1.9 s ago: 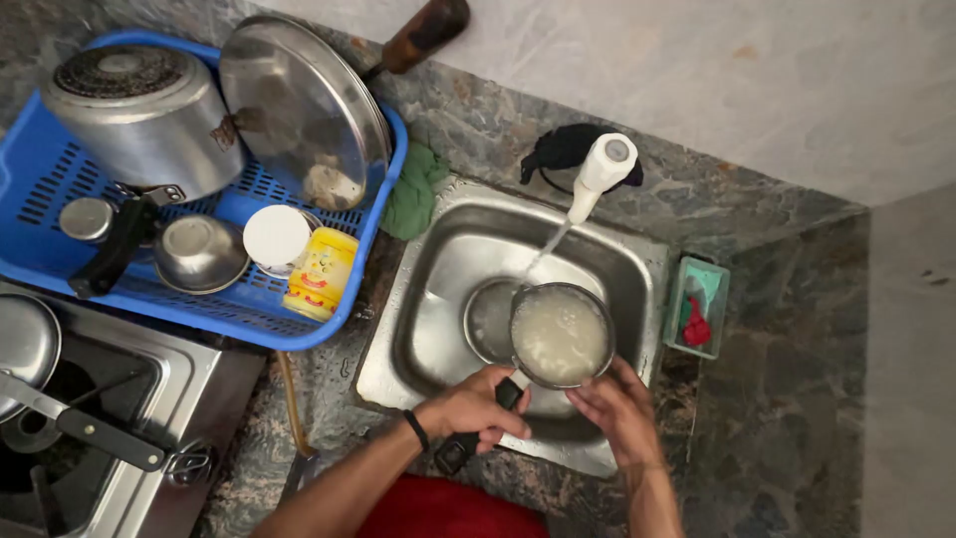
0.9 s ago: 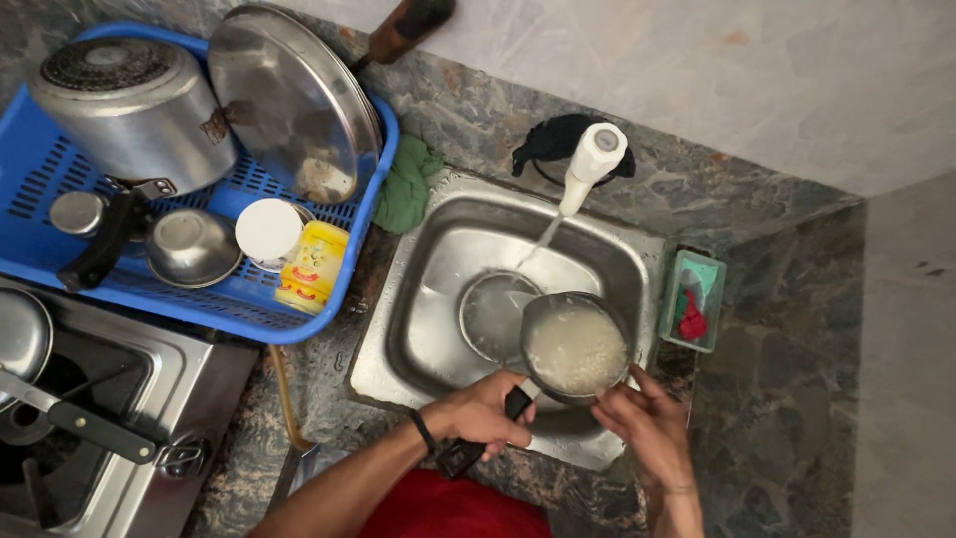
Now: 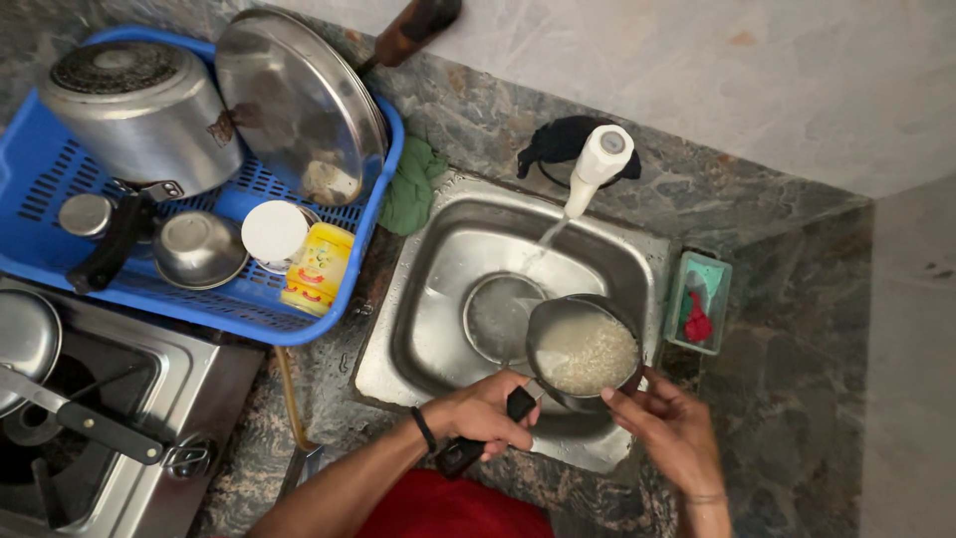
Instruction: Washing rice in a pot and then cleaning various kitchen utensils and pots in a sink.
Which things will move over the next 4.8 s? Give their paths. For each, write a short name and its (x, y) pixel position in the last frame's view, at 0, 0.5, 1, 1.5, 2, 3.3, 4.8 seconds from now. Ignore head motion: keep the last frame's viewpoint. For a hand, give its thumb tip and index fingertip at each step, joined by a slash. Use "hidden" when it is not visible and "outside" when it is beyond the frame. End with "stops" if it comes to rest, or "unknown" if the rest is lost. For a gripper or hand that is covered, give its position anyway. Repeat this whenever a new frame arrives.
small black-handled saucepan of rice: (584, 351) (585, 352) (589, 345) (587, 334) (589, 332) (571, 277) (553, 277)
left hand: (527, 445)/(527, 422) (526, 447)/(524, 424) (524, 442)/(526, 417) (523, 428)/(523, 402) (524, 424)/(525, 400) (515, 364)/(518, 341) (529, 354)/(512, 336)
right hand: (613, 395)/(632, 367) (613, 393)/(646, 370) (614, 388)/(629, 363) (606, 369)/(627, 355) (606, 363)/(644, 354) (593, 326)/(599, 301) (581, 307)/(593, 293)

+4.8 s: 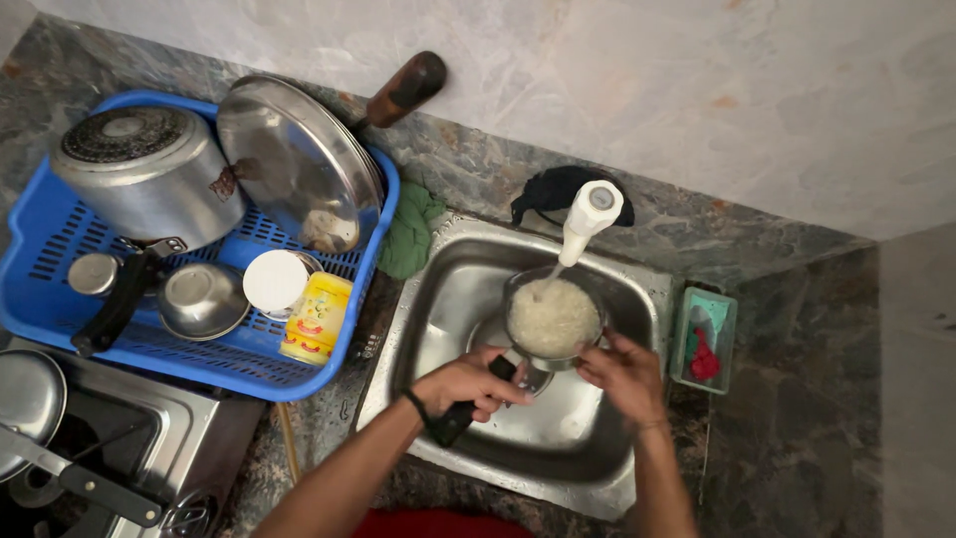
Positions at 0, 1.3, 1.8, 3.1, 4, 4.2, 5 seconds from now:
small black-handled saucepan of rice: (554, 318) (532, 297) (529, 306) (518, 311) (477, 353) (470, 356) (466, 358)
left hand: (529, 402)/(512, 382) (518, 395)/(505, 368) (520, 406)/(508, 381) (514, 407)/(505, 376) (482, 462)/(467, 440) (478, 467)/(463, 445) (471, 469)/(458, 442)
right hand: (584, 348)/(597, 331) (533, 312)/(549, 266) (531, 310)/(526, 282) (540, 316)/(513, 306) (489, 345)/(480, 326) (479, 343)/(475, 326) (487, 355)/(441, 346)

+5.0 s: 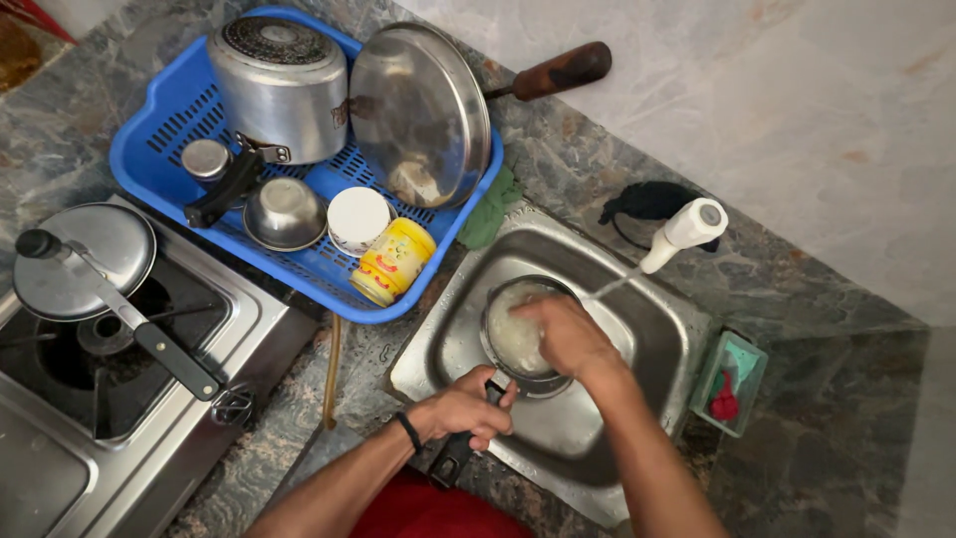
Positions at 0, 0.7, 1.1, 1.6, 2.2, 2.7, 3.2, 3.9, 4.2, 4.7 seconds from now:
right hand: (548, 333)/(507, 313) (543, 327)/(513, 303) (520, 354)/(507, 337) (523, 353)/(524, 292) (521, 323)/(521, 304) (524, 333)/(515, 287) (534, 336)/(512, 313) (521, 327)/(529, 303) (529, 359)/(529, 292) (543, 338)/(526, 305)

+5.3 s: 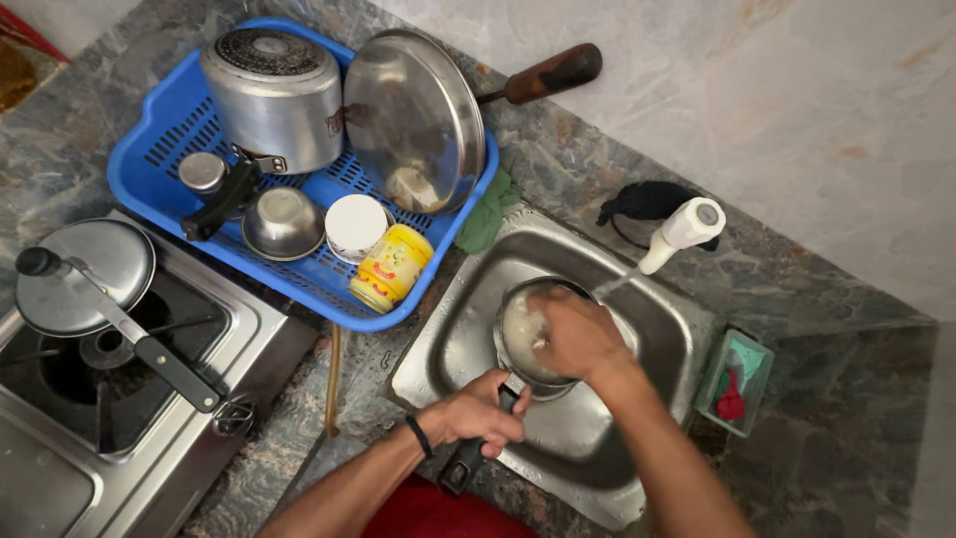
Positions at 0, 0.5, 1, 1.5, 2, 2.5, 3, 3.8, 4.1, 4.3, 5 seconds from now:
right hand: (539, 346)/(530, 307) (539, 344)/(511, 318) (529, 345)/(542, 335) (521, 338)/(525, 304) (540, 329)/(537, 325) (547, 372)/(540, 306) (548, 333)/(537, 297) (561, 342)/(526, 323) (543, 361)/(533, 300) (545, 343)/(527, 306) (561, 344)/(522, 328)

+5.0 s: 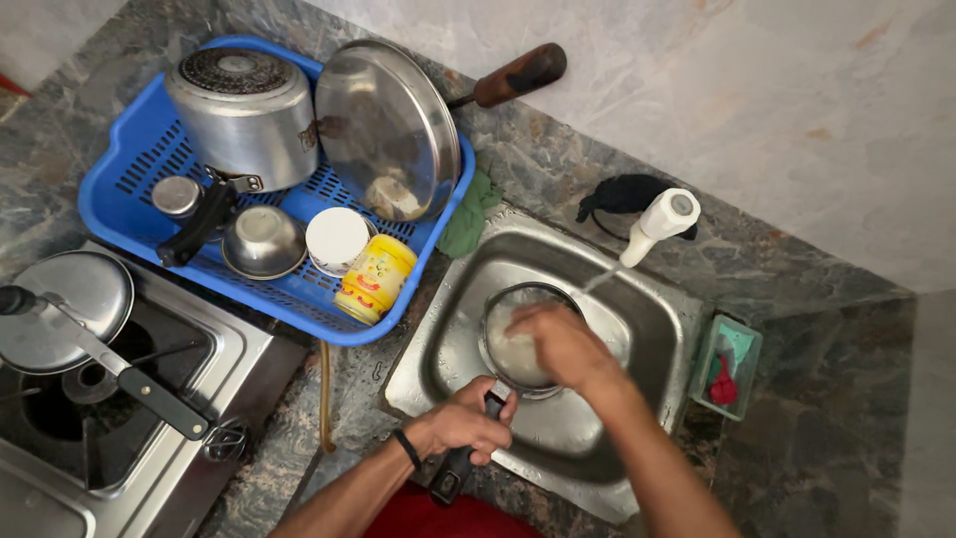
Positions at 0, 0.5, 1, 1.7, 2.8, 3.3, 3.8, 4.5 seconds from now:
small black-handled saucepan of rice: (532, 336) (532, 336) (529, 335) (528, 334) (540, 327) (554, 325) (560, 323) (562, 320)
left hand: (507, 444)/(503, 417) (505, 443)/(503, 415) (504, 444)/(501, 415) (503, 441)/(500, 412) (499, 433)/(496, 411) (507, 429)/(503, 412) (511, 427)/(508, 411) (511, 420)/(506, 406)
right hand: (548, 345)/(508, 332) (527, 339)/(506, 310) (521, 358)/(497, 322) (530, 337)/(520, 315) (569, 349)/(549, 336) (567, 361)/(552, 353) (565, 349)/(552, 358) (566, 349)/(554, 352)

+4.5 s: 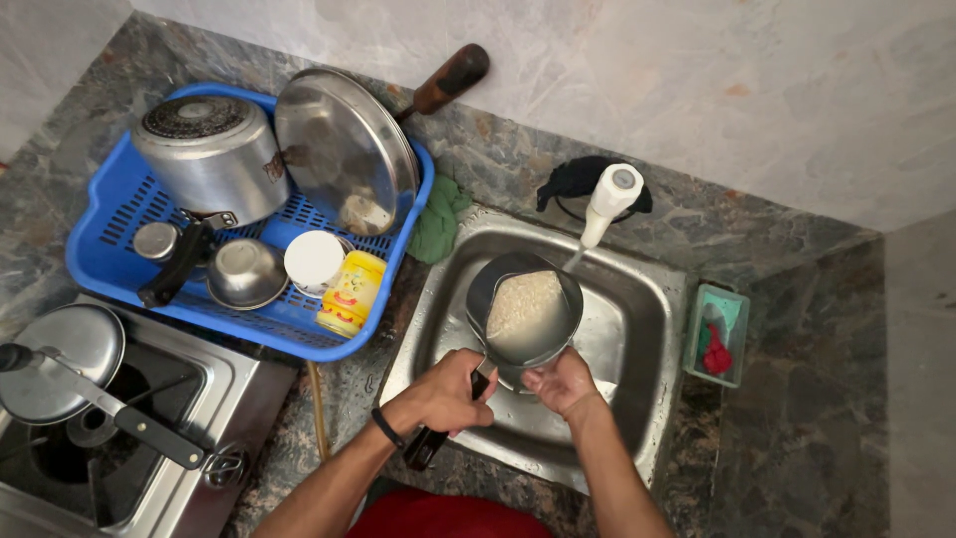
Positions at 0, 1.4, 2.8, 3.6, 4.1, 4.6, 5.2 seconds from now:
small black-handled saucepan of rice: (524, 311) (517, 298) (514, 295) (518, 297) (522, 298) (511, 284) (531, 257)
left hand: (486, 416)/(479, 403) (478, 399)/(474, 386) (466, 392)/(467, 383) (470, 391)/(468, 383) (470, 389)/(470, 382) (510, 369)/(499, 349) (535, 350)/(526, 332)
right hand: (551, 339)/(539, 343) (564, 328)/(537, 330) (566, 324)/(538, 332) (572, 321)/(544, 328) (575, 319)/(541, 326) (600, 321)/(563, 322) (645, 332)/(618, 333)

